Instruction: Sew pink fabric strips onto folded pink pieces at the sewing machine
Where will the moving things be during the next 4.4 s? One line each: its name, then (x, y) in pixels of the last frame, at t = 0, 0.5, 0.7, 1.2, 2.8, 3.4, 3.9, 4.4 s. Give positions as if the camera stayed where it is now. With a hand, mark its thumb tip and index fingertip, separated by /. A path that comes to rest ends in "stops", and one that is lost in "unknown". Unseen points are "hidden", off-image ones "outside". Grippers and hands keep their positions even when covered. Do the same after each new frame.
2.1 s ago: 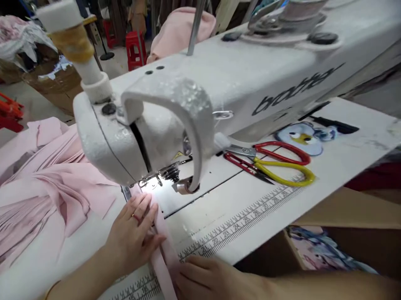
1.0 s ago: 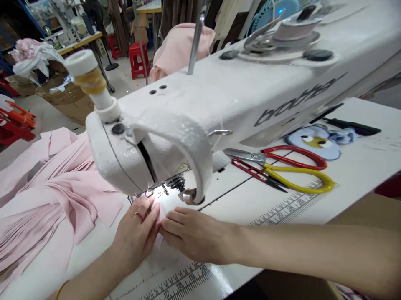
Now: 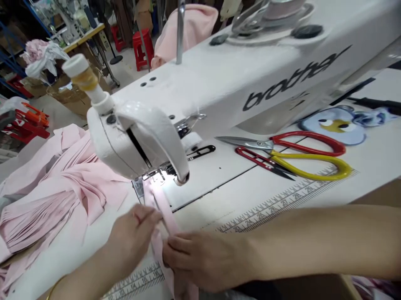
pink fabric strip: (164, 229) (171, 231) (172, 229) (169, 229) (155, 202) outside outside hidden
left hand: (166, 230)/(166, 222) (158, 201)/(167, 195) (160, 202)/(171, 195) (164, 206)/(164, 193) (158, 217)/(159, 217) unknown
right hand: (176, 273)/(183, 267) (182, 287)/(196, 281) (184, 286)/(197, 281) (179, 258)/(179, 256) (159, 203)/(151, 199) unknown

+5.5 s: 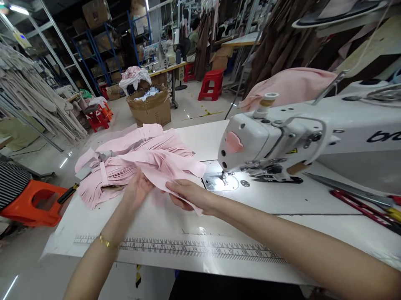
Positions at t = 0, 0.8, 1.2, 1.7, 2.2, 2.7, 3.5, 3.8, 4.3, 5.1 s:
pink fabric strip: (164, 179) (233, 202) (214, 197) (221, 192) (229, 192) (231, 192) (213, 187) (203, 185) (205, 182) (212, 180)
left hand: (140, 168)/(157, 172) (246, 218)/(230, 196) (202, 199)/(201, 186) (215, 193)/(213, 193) (235, 184)/(226, 186) (233, 184)/(226, 188) (230, 199)/(237, 199) (218, 198)/(232, 194) (229, 192)/(236, 190) (238, 186)/(238, 186)
right hand: (164, 182)/(168, 197) (278, 247)/(263, 214) (239, 229)/(224, 197) (253, 212)/(240, 198) (259, 212)/(242, 203) (266, 205)/(243, 199) (257, 210)/(239, 201) (250, 203)/(236, 202) (252, 201)/(245, 203) (251, 197)/(247, 203)

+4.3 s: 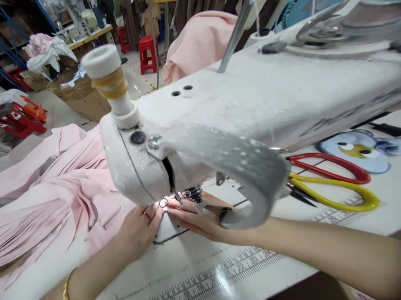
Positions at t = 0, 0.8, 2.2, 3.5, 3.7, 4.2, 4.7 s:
pink fabric strip: (128, 212) (133, 210) (137, 189) hidden outside hidden hidden
left hand: (155, 216)/(164, 206) (159, 211)/(162, 206) (156, 210)/(152, 207) unknown

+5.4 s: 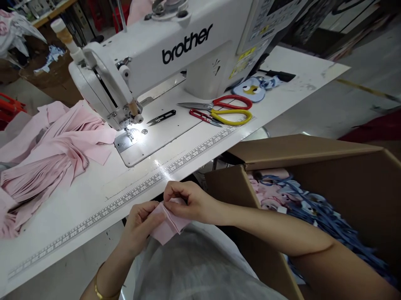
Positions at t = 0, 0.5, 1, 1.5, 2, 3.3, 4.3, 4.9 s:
pink fabric strip: (167, 223) (163, 215) (164, 220) (169, 212) (175, 232) (154, 214) (137, 167) (137, 169)
left hand: (168, 210)/(165, 223) (168, 200)/(164, 207) (168, 203)/(165, 213) (167, 213)/(173, 217) (174, 217)/(172, 229) (149, 203)/(148, 208) (135, 153)/(136, 145) (132, 149)/(133, 148)
right hand: (165, 204)/(169, 205) (173, 223)/(172, 211) (180, 225)/(175, 227) (172, 213)/(175, 214) (188, 220)/(169, 204) (166, 201)/(162, 205) (140, 150)/(136, 149) (139, 149)/(138, 150)

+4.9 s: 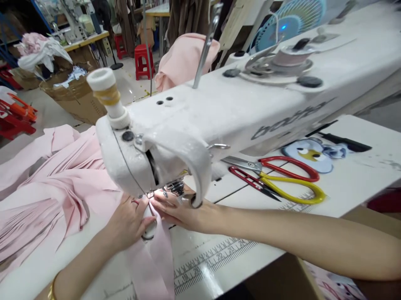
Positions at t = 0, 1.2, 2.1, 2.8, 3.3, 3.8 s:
pink fabric strip: (155, 250) outside (168, 271) (157, 250) (166, 250) (162, 252)
left hand: (150, 212)/(149, 204) outside outside (154, 270)/(144, 275) (151, 221)/(161, 216) (149, 227)/(159, 223)
right hand: (160, 215)/(157, 209) outside outside outside outside outside

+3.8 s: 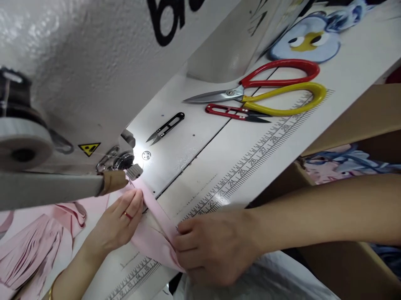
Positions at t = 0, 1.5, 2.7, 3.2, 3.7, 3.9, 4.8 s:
pink fabric strip: (152, 225) (137, 201) outside (164, 274) outside (97, 283) outside
right hand: (183, 270)/(199, 269) (145, 205)/(150, 204) outside/(136, 277) outside outside outside/(126, 290) (101, 295)/(111, 290)

